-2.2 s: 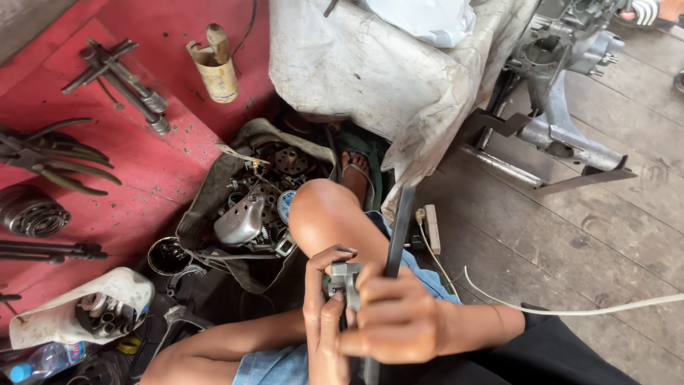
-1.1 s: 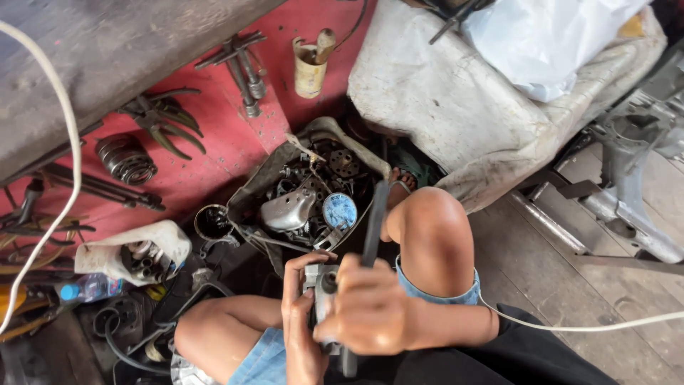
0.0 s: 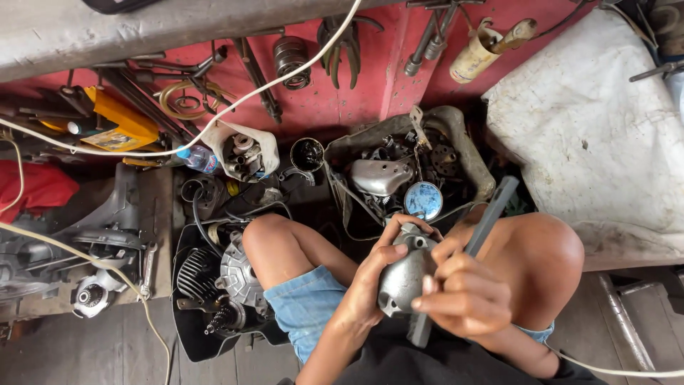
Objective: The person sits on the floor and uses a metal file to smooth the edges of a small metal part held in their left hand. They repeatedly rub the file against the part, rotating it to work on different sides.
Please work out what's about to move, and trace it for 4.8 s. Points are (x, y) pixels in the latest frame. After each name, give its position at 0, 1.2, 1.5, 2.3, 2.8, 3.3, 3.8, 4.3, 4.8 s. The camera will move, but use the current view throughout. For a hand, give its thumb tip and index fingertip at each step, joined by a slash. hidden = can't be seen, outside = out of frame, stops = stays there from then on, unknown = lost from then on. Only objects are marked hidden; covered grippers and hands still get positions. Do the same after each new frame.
rounded silver metal engine part: (404, 276) (400, 282) (402, 284) (401, 294) (408, 311) (400, 304) (411, 290) (404, 287) (401, 282)
long grey file-like brush tool: (468, 252) (481, 223) (479, 217) (464, 233) (470, 237) (466, 239) (481, 222) (460, 228) (455, 234)
left hand: (399, 251)/(425, 230) (393, 254)/(418, 237) (393, 256)/(418, 233) (397, 287)/(419, 246) (407, 309)/(436, 274) (402, 303)/(425, 263) (421, 307)/(422, 254) (418, 308)/(414, 251) (416, 304)/(410, 251)
right hand: (419, 285)/(414, 303) (433, 237)/(433, 256) (437, 230)/(436, 243) (422, 260)/(425, 282) (429, 270)/(434, 292) (419, 268)/(422, 293) (436, 246)/(439, 266) (426, 258)/(428, 271) (416, 262)/(419, 283)

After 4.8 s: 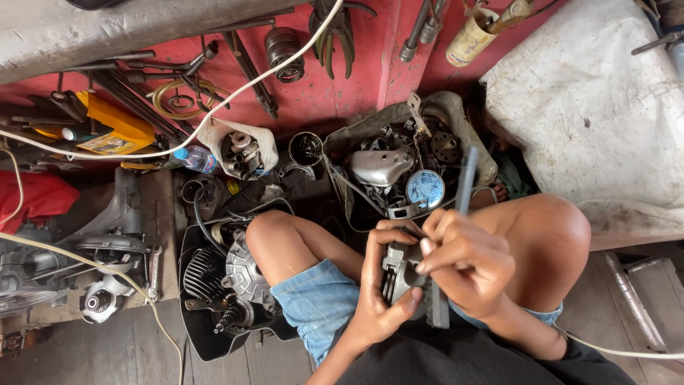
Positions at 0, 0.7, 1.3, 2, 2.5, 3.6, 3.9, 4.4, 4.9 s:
rounded silver metal engine part: (405, 273) (408, 277) (418, 274) (433, 288) (426, 287) (420, 282) (418, 281) (410, 275) (410, 272)
long grey file-like brush tool: (457, 222) (466, 210) (476, 224) (476, 219) (483, 224) (471, 211) (473, 207) (468, 212) (470, 203)
left hand: (421, 295)/(413, 242) (424, 295)/(410, 242) (440, 297)/(426, 241) (463, 338)/(435, 251) (460, 341)/(428, 250) (451, 345)/(423, 251) (453, 344)/(423, 250) (405, 299)/(413, 242) (402, 269)/(410, 243)
right hand: (419, 252)/(424, 274) (423, 236)/(429, 255) (432, 257)/(439, 281) (447, 249)/(446, 258) (434, 249)/(440, 274) (432, 222)/(430, 230) (430, 217)/(432, 228) (422, 228)/(427, 242) (426, 214)/(428, 229)

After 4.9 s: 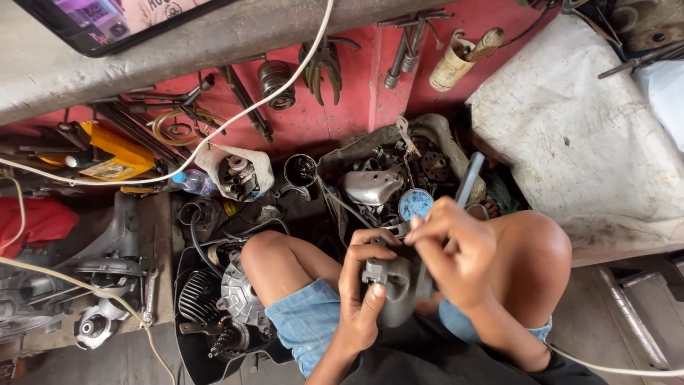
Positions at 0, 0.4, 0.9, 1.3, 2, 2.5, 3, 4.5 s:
long grey file-like brush tool: (450, 218) (452, 222) (435, 234) (443, 221) (444, 225) (427, 229) (436, 235) (432, 220)
left hand: (385, 283)/(395, 257) (391, 287)/(399, 261) (392, 285)/(397, 256) (390, 291)/(395, 261) (390, 285)/(394, 258) (383, 280)/(387, 251) (386, 278)/(389, 250) (373, 263)/(377, 244)
right hand: (409, 229)/(411, 243) (412, 233)/(415, 252) (406, 264)/(403, 271) (407, 227)/(411, 241) (406, 234)/(412, 250) (402, 257)/(399, 261) (402, 253)/(404, 269) (398, 221)/(402, 233)

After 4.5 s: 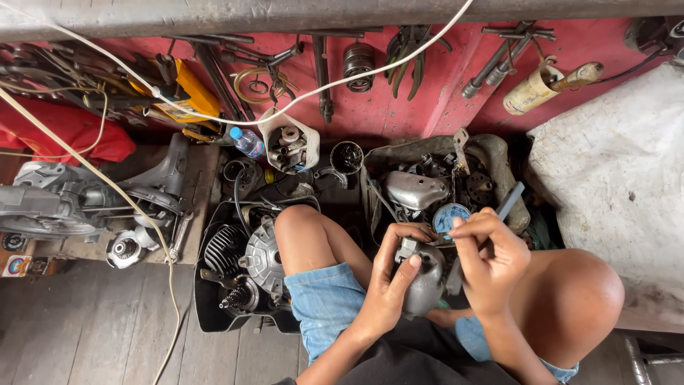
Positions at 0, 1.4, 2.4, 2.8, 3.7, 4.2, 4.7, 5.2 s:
rounded silver metal engine part: (423, 277) (404, 269) (390, 261) (388, 257) (407, 263) (419, 264) (423, 268) (421, 274)
long grey file-like brush tool: (486, 233) (466, 250) (466, 243) (463, 249) (481, 237) (477, 247) (500, 235) (489, 242)
left hand: (420, 258)/(426, 242) (386, 239)/(406, 235) (359, 249)/(374, 232) (354, 243)/(370, 230) (382, 246)/(395, 230) (406, 249)/(414, 229) (407, 249)/(416, 231) (410, 254)/(419, 236)
right hand: (450, 226)/(453, 237) (418, 256)/(418, 274) (428, 233)/(428, 250) (423, 244)/(414, 265) (439, 244)/(442, 253) (430, 258)/(428, 275) (453, 234)/(456, 246) (439, 248)/(438, 268)

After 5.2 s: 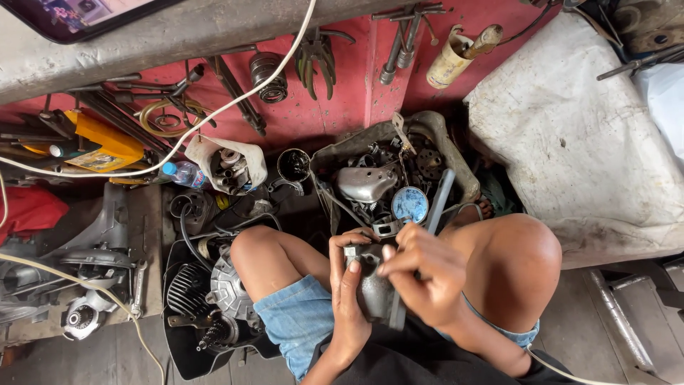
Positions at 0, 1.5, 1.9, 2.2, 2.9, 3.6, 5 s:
rounded silver metal engine part: (374, 282) (379, 290) (384, 293) (381, 291) (377, 280) (385, 276) (386, 283)
long grey file-like brush tool: (426, 237) (428, 236) (440, 230) (439, 232) (436, 254) (446, 253) (454, 243)
left hand: (357, 266)/(365, 243) (366, 270)/(373, 250) (373, 273)/(382, 254) (369, 270)/(378, 251) (371, 267)/(380, 250) (391, 266)/(392, 251) (386, 263)/(391, 252)
right hand: (381, 255)/(382, 277) (384, 255)/(388, 267) (391, 243)/(393, 252) (391, 242)/(392, 255) (376, 276)/(374, 292) (387, 272)/(386, 288) (396, 250)/(392, 262)

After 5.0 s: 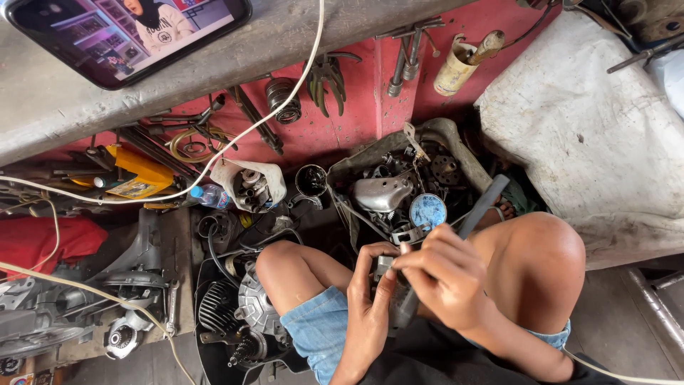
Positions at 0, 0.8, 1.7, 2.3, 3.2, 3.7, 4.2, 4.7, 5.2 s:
rounded silver metal engine part: (395, 287) (379, 279) (391, 297) (396, 305) (394, 312) (398, 308) (367, 340) stops
long grey file-like brush tool: (457, 242) (415, 259) (426, 254) (428, 248) (423, 245) (427, 217) (274, 106) (276, 79) (272, 113)
left hand: (393, 267)/(398, 256) (389, 278)/(390, 255) (394, 278)/(402, 264) (395, 282)/(402, 265) (401, 284)/(408, 267) (384, 283)/(397, 267) (347, 317)/(371, 295) (346, 325)/(370, 298) (347, 321)/(375, 295)
right hand: (402, 253)/(397, 265) (370, 282)/(371, 297) (381, 285)/(377, 283) (389, 278)/(381, 279) (386, 284)/(375, 281) (385, 237)/(381, 222) (209, 141)/(193, 103) (208, 101)/(181, 45) (204, 134)/(158, 77)

